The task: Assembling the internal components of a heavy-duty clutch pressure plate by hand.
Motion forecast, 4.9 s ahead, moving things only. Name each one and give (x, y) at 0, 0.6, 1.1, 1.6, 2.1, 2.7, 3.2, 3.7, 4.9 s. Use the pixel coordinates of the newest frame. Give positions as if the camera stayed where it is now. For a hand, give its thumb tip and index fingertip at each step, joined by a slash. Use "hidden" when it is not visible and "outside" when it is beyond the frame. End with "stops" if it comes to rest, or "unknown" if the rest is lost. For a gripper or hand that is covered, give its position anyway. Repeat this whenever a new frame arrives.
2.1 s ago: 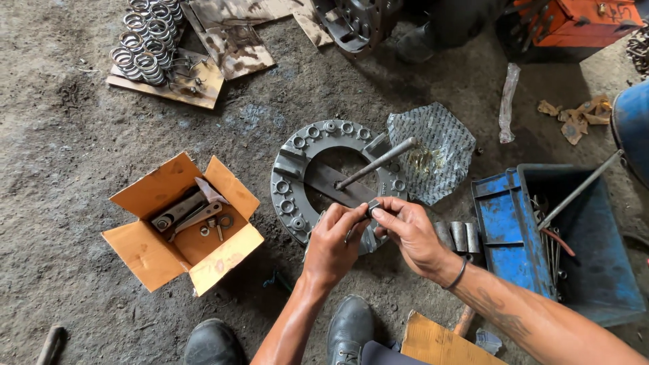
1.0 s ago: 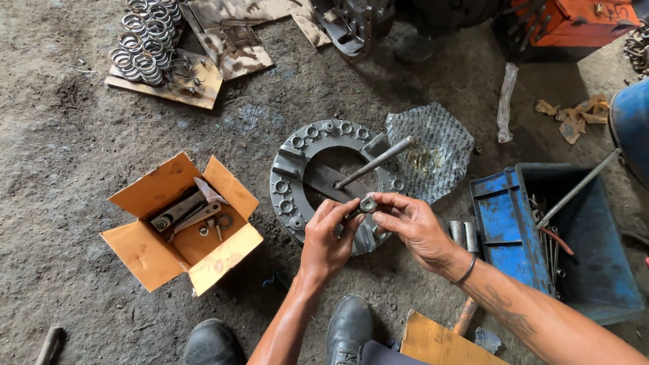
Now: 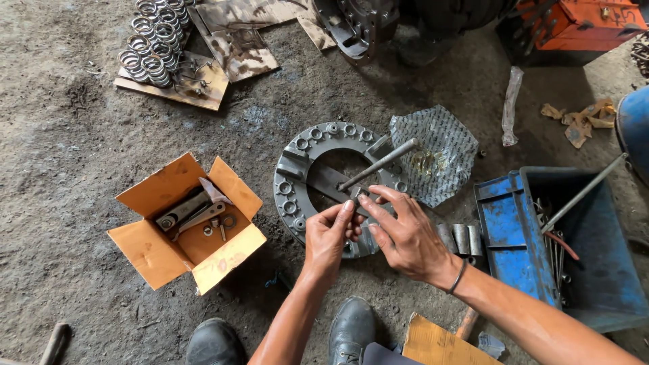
steel adjusting nut: (359, 194) (361, 198) (364, 212) (352, 233) (342, 249) (342, 249) hidden hidden hidden
threaded eye bolt: (354, 205) (355, 207) (355, 217) (354, 221) (370, 223) (374, 221) (374, 203) (374, 201) (382, 206)
steel release lever: hidden hidden hidden hidden (323, 241) (322, 233) (347, 210) (349, 207) (359, 210)
left hand: (350, 204)/(362, 213) (353, 206)/(364, 216) (354, 214)/(357, 229) (333, 215)/(339, 219) (327, 257)/(307, 240) (325, 244)/(315, 248) (349, 229)/(336, 231) (353, 227)/(339, 229) (359, 229)/(348, 232)
right hand: (373, 228)/(364, 197) (386, 226)/(373, 192) (369, 222)/(362, 203) (368, 228)/(366, 221) (386, 228)/(379, 225) (374, 228)/(364, 221) (373, 215)/(374, 200) (373, 210)/(373, 196) (380, 213)/(375, 200)

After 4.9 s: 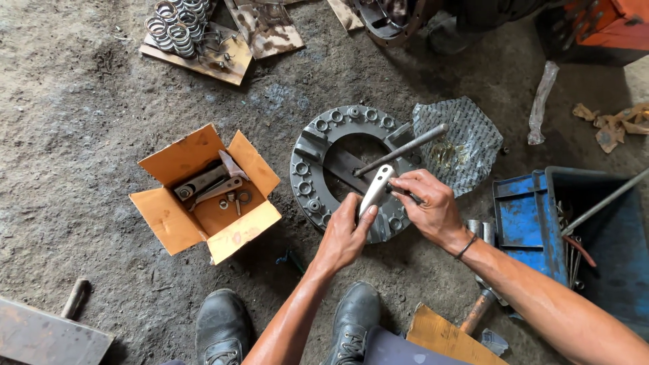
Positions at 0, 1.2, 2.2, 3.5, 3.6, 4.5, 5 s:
threaded eye bolt: (399, 189) (391, 197) (386, 199) (382, 202) (380, 202) (337, 193) (320, 197)
steel release lever: (375, 191) (371, 203) (369, 208) (365, 212) (362, 211) (322, 203) (302, 208)
left hand: (374, 209)/(361, 212) (376, 204)/(379, 191) (363, 199)/(379, 197) (356, 199)/(368, 199) (354, 198)/(366, 199) (311, 192)/(324, 193) (291, 199)/(306, 198)
right hand: (396, 195)/(393, 181) (392, 206)/(392, 194) (385, 207)/(385, 195) (384, 210)/(383, 199) (382, 210)/(382, 198) (350, 216)/(350, 204) (344, 240)/(339, 221)

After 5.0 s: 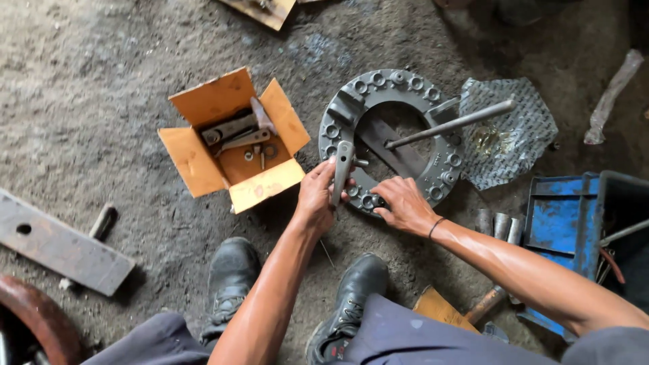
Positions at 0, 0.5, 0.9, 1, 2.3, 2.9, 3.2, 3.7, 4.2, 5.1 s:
steel adjusting nut: (377, 202) (370, 176) (377, 172) (378, 172) (390, 173) (386, 174) (385, 174) (388, 178) (387, 175) (380, 173)
threaded eye bolt: (361, 162) (341, 173) (362, 170) (364, 168) (374, 171) (370, 171) (371, 171) (373, 176) (373, 175) (368, 171)
steel release lever: (341, 170) (323, 182) (341, 178) (342, 177) (352, 180) stops
left hand: (331, 159)/(346, 161) (310, 172)/(326, 169) (330, 167)/(347, 162) (332, 166)/(348, 161) (342, 166)/(359, 166) (339, 164)/(355, 165) (340, 166)/(356, 166) (342, 168)/(359, 167) (343, 169)/(359, 168) (339, 169)/(354, 166)
right hand: (376, 211)/(375, 191) (368, 188)/(367, 174) (374, 183)/(377, 163) (376, 182)/(379, 163) (400, 168)/(390, 191) (387, 179)/(386, 175) (390, 179)/(387, 178) (387, 184)/(386, 175) (389, 181)/(388, 171) (390, 176)/(381, 180)

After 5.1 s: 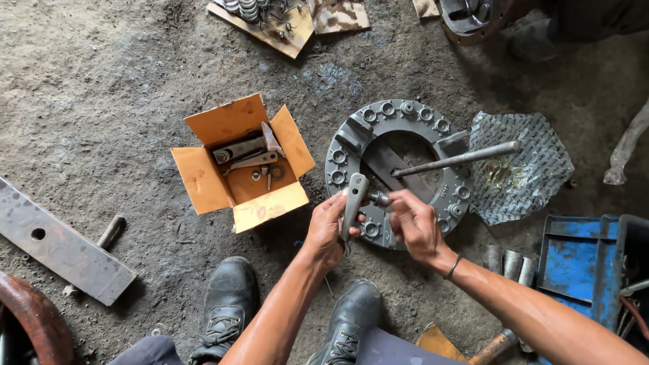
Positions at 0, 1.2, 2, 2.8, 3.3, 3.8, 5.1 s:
steel adjusting nut: (382, 199) (368, 203) (177, 197) (216, 198) (250, 183) hidden hidden
threaded eye bolt: (372, 196) (358, 200) (164, 204) (206, 202) (239, 187) hidden hidden
steel release lever: (353, 204) (343, 209) (155, 231) (195, 225) (228, 208) (299, 200) (322, 195)
small steel pivot pin: (269, 181) hidden hidden hidden hidden (302, 180) hidden
left hand: (343, 192)/(358, 190) (332, 196)/(349, 201) (120, 225)/(149, 205) (169, 216)/(195, 203) (205, 198)/(228, 188) (282, 187)/(303, 184) (310, 185)/(329, 186)
right hand: (392, 202)/(384, 205) (379, 207)/(372, 194) (255, 192)/(255, 188) (256, 187)/(260, 187) (259, 185)/(254, 177) (304, 192)/(294, 178) (338, 191)/(313, 175)

